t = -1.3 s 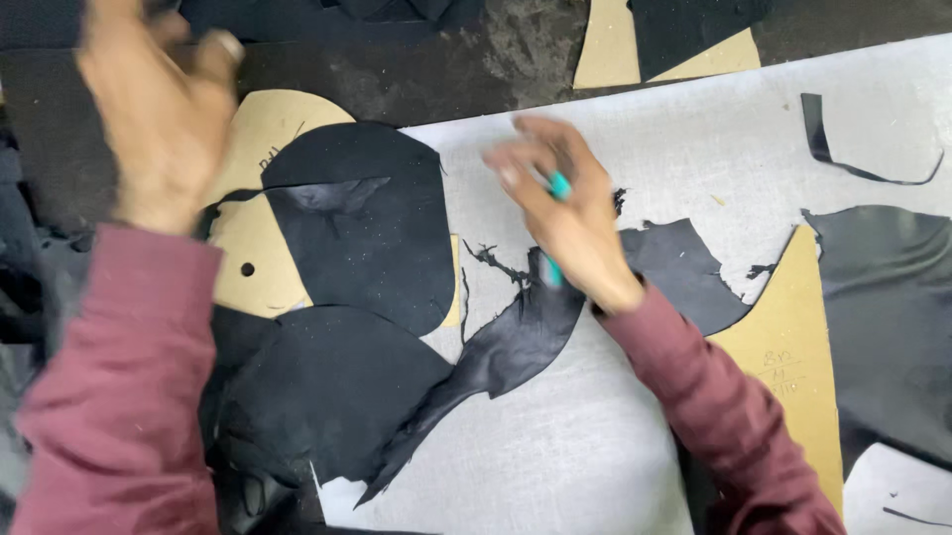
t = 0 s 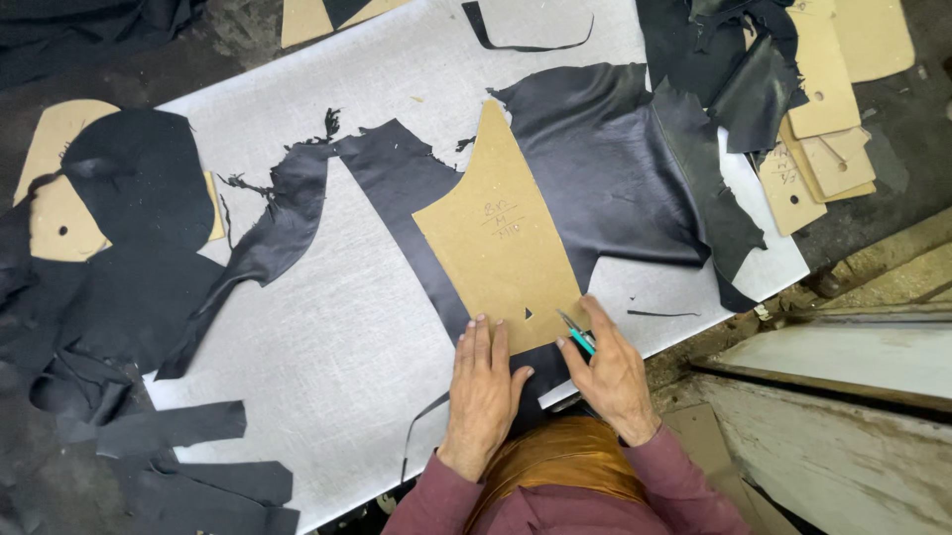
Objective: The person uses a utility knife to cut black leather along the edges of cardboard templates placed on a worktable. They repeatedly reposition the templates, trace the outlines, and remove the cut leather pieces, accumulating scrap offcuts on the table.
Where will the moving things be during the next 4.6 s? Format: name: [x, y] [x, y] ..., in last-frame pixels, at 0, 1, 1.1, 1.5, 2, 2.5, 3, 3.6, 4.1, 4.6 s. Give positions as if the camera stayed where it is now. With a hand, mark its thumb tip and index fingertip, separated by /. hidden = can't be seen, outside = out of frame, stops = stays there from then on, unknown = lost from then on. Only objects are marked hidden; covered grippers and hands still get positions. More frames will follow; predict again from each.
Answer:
teal utility knife: [577, 336] [699, 471] [699, 469] [671, 479] [678, 402] [653, 281] [644, 289] [582, 296] [592, 287] [607, 272]
tan cardboard template with pointed tip: [501, 245] [686, 414] [680, 424] [776, 450] [775, 488] hidden hidden hidden hidden hidden
large black leather hide: [573, 186] [573, 186] [573, 186] [573, 186] [573, 186] [511, 234] [507, 234] [343, 243] [325, 266] [364, 260]
left hand: [527, 367]/[499, 322] [555, 367]/[504, 307] [549, 365]/[496, 307] [514, 346]/[484, 295] [528, 366]/[503, 306] [405, 238]/[362, 228] [348, 237]/[340, 243] [345, 394]/[277, 372] [265, 474]/[223, 460] [445, 341]/[404, 335]
right hand: [565, 342]/[587, 299] [692, 459]/[680, 453] [688, 463]/[678, 459] [661, 474]/[666, 470] [663, 396]/[670, 374] [648, 275]/[649, 254] [638, 284]/[629, 262] [563, 301]/[583, 265] [567, 292]/[580, 276] [597, 271]/[592, 260]

